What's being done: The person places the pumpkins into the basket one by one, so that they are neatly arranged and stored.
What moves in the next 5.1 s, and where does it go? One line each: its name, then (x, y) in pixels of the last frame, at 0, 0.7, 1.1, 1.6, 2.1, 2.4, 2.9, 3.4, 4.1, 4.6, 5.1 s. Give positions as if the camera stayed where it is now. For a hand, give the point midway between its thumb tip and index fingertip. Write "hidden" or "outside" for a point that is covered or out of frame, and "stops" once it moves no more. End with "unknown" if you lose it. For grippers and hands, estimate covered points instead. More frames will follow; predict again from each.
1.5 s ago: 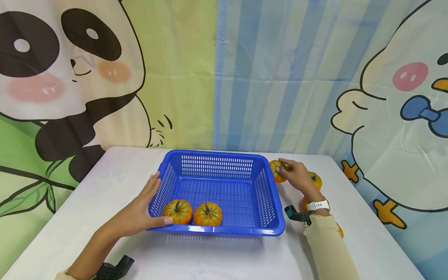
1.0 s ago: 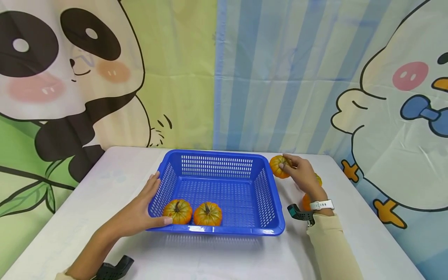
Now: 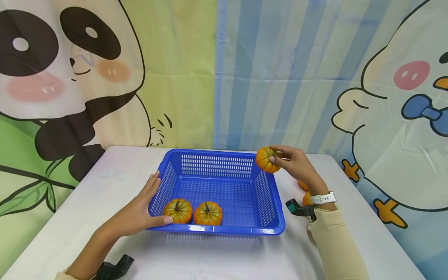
small orange pumpkin: (268, 159) (258, 167) (250, 176) (245, 187) (243, 193) (242, 196) (240, 200) (236, 204) (234, 212) stops
right hand: (269, 153) (257, 160) (247, 169) (241, 181) (238, 186) (236, 190) (233, 194) (228, 199) (227, 208) stops

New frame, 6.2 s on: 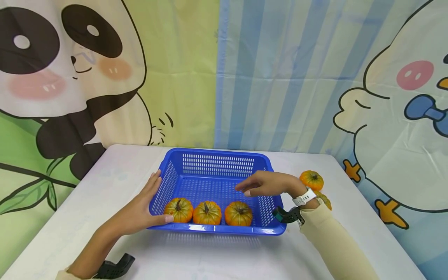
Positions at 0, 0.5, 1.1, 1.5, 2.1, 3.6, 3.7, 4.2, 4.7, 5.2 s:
small orange pumpkin: (332, 231) (332, 231) (332, 231) (332, 231) (332, 231) (332, 231) (332, 231) (327, 236) (326, 235) (322, 231)
right hand: (238, 194) (248, 190) (261, 189) (272, 189) (294, 199) (336, 217) (335, 218) (328, 222) (329, 222) (324, 217)

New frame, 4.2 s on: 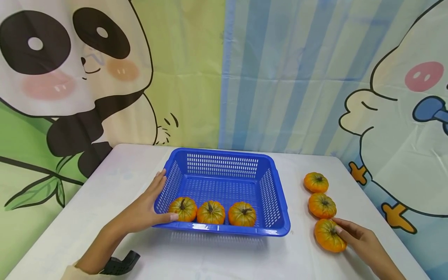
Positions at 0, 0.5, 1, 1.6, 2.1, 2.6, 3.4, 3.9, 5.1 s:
small orange pumpkin: (330, 236) (330, 235) (326, 230) (316, 220) (311, 212) (304, 204) (292, 195) (281, 186) (253, 169)
right hand: (333, 224) (334, 225) (329, 219) (319, 209) (315, 201) (307, 193) (295, 183) (282, 175) (255, 158)

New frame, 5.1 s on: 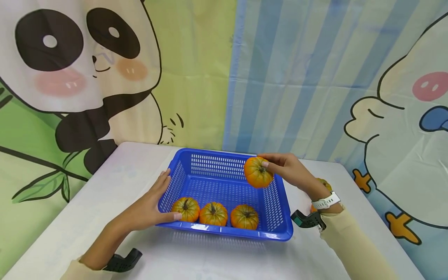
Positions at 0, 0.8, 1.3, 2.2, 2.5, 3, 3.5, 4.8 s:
small orange pumpkin: (258, 172) (241, 171) (229, 173) (207, 175) (202, 175) (195, 187) (191, 188) (191, 188)
right hand: (259, 161) (237, 161) (226, 165) (201, 166) (199, 168) (193, 179) (193, 181) (234, 149)

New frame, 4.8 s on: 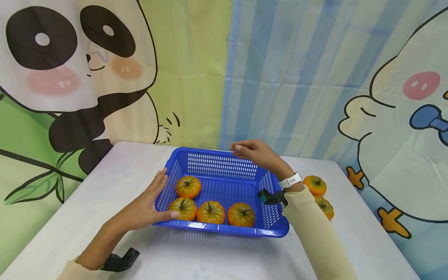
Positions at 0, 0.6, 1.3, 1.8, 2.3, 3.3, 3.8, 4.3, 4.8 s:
small orange pumpkin: (323, 208) (323, 208) (323, 208) (323, 208) (323, 208) (323, 208) (319, 211) (316, 210) (314, 206)
right hand: (231, 148) (258, 158) (292, 171) (317, 182) (330, 190) (325, 199) (321, 203) (320, 202) (317, 198)

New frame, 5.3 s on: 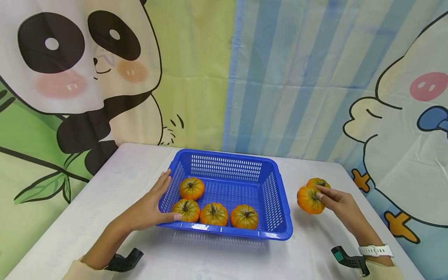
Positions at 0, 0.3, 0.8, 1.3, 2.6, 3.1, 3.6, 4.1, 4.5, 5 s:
small orange pumpkin: (311, 200) (309, 196) (300, 189) (285, 181) (260, 165) (246, 159) (237, 160) (225, 163) (216, 174) (213, 180)
right hand: (315, 191) (314, 188) (306, 180) (290, 172) (262, 156) (247, 151) (237, 151) (224, 155) (213, 166) (210, 173)

